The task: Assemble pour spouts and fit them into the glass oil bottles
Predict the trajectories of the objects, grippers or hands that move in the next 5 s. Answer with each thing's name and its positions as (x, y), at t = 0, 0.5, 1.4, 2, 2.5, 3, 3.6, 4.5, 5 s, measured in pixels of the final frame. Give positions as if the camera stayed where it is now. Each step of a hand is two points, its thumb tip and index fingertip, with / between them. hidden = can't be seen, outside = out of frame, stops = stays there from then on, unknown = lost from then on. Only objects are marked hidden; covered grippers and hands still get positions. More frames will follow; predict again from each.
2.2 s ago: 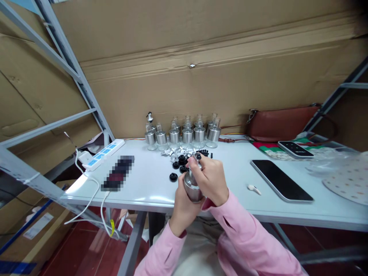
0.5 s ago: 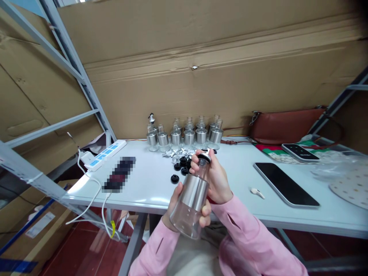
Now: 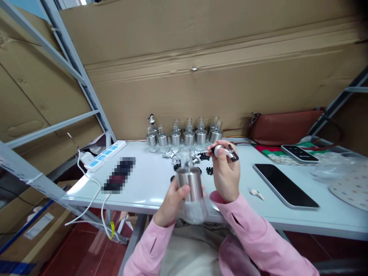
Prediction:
glass oil bottle with steel sleeve: (190, 186) (160, 136) (163, 141) stops
silver pour spout: (221, 151) (226, 134) (212, 139) (188, 154) (187, 157) (182, 154) (181, 154) (185, 156) (180, 153)
short black spout tube: (233, 155) (231, 136) hidden hidden hidden (212, 155) (214, 155) hidden hidden
left hand: (187, 182)/(194, 176) (166, 135)/(159, 131) (163, 139)/(157, 131) (189, 156)/(187, 153) (189, 158)/(184, 159) (184, 154)/(179, 157) (184, 154)/(179, 157) (191, 160)/(183, 159) (186, 154)/(178, 156)
right hand: (221, 148)/(217, 145) (222, 131)/(221, 130) (206, 140)/(205, 138) (183, 154)/(184, 151) (191, 148)/(191, 156) (212, 148)/(210, 152) (214, 154)/(211, 153) (189, 154)/(191, 159) (205, 156)/(202, 157)

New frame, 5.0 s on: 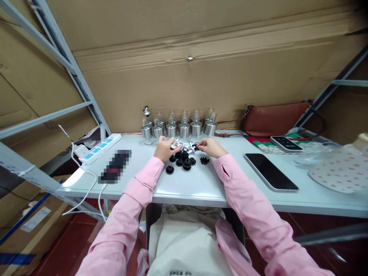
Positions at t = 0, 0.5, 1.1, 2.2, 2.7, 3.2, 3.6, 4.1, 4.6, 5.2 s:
silver pour spout: (175, 144) (174, 144) (175, 144) (183, 146) (184, 148) (184, 145) (183, 142) (178, 139) (158, 135) (168, 143)
tiny black spout plug: (196, 146) (204, 154) (204, 156) hidden hidden hidden hidden hidden hidden hidden
left hand: (181, 145)/(173, 147) (181, 145)/(173, 147) (181, 145)/(173, 147) (187, 150)/(187, 141) (188, 150)/(183, 147) (185, 146)/(182, 144) (184, 145)/(180, 142) (178, 135)/(176, 143) (157, 131)/(159, 139) (169, 143)/(168, 142)
right hand: (199, 147)/(197, 148) (207, 154)/(202, 154) (208, 152)/(201, 155) (185, 140)/(184, 144) (186, 141)/(190, 151) (186, 137)/(190, 149) (187, 136)/(189, 145) (185, 137)/(187, 145) (191, 140)/(193, 138) (191, 141)/(190, 137)

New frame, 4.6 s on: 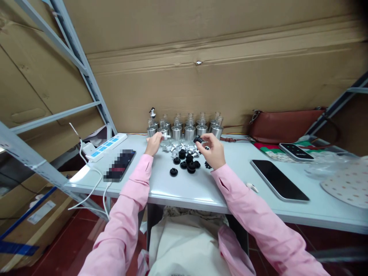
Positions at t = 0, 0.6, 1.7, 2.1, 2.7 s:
silver pour spout: (163, 136) (172, 144) hidden hidden hidden
round black spout cap: (198, 140) (193, 141) (182, 154) hidden hidden
left hand: (162, 132)/(164, 140) (174, 144)/(172, 143) (274, 199)/(271, 202) (258, 186)/(256, 188) (267, 193)/(264, 195)
right hand: (196, 142)/(198, 140) (196, 143)/(195, 139) (178, 176)/(177, 166) (177, 170)/(177, 164) (177, 168)/(178, 164)

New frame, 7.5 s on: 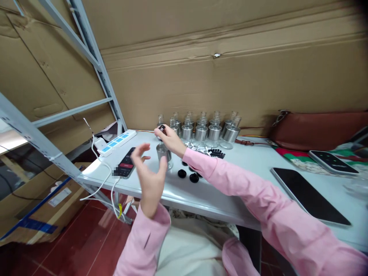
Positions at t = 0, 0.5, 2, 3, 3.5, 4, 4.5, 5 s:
glass oil bottle with steel sleeve: (164, 153) (161, 155) (156, 133) (170, 131) stops
silver pour spout with black cap: (162, 129) (159, 135) (226, 116) (231, 134) (225, 140) (217, 145) (203, 144) (203, 144)
right hand: (154, 130)/(156, 135) (151, 131)/(154, 144) (237, 101)/(222, 118) (224, 135)/(220, 136) (219, 140)/(215, 142) (218, 139)/(211, 141) (202, 140)/(199, 144) (202, 140)/(199, 145)

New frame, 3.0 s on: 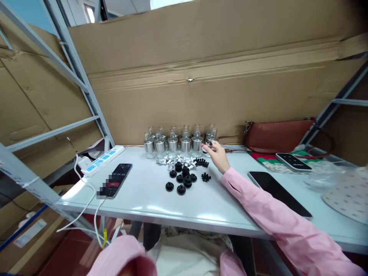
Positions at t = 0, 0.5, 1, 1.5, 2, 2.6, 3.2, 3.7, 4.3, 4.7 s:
silver pour spout with black cap: (209, 144) (204, 149) (198, 154) (187, 155) (187, 155) (203, 146) (190, 153) (183, 160) (174, 153) (174, 154)
right hand: (203, 145)/(201, 146) (199, 150)/(197, 152) (198, 149)/(194, 151) (186, 151)/(184, 155) (185, 151)/(183, 156) (202, 141)/(199, 145) (191, 151)/(193, 149) (185, 158)/(186, 161) (204, 159)/(208, 155) (208, 165)/(209, 164)

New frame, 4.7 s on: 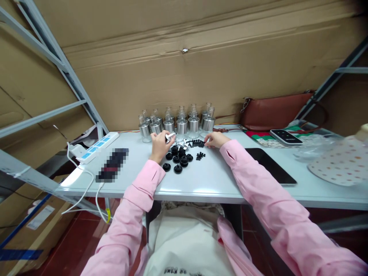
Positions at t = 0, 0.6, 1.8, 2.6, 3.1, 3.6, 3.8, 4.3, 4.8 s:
silver pour spout with black cap: (170, 136) (175, 140) (181, 139) (182, 142) (173, 136) (172, 135) (170, 135) (163, 131) (171, 137)
tiny black spout plug: hidden hidden hidden hidden (192, 141) (197, 142) (198, 148) stops
left hand: (174, 137)/(170, 137) (179, 139)/(173, 144) (184, 141)/(178, 137) (180, 140)/(183, 135) (176, 136)/(174, 129) (175, 136)/(173, 129) (173, 135)/(171, 128) (167, 132)/(164, 127) (176, 138)/(170, 143)
right hand: (204, 146)/(205, 144) (193, 134)/(192, 137) (185, 135)/(190, 143) (181, 141)/(192, 147) (192, 142)/(191, 142) (200, 147)/(198, 143) (201, 150)/(198, 149) (196, 151)/(198, 153) (196, 148)/(199, 151)

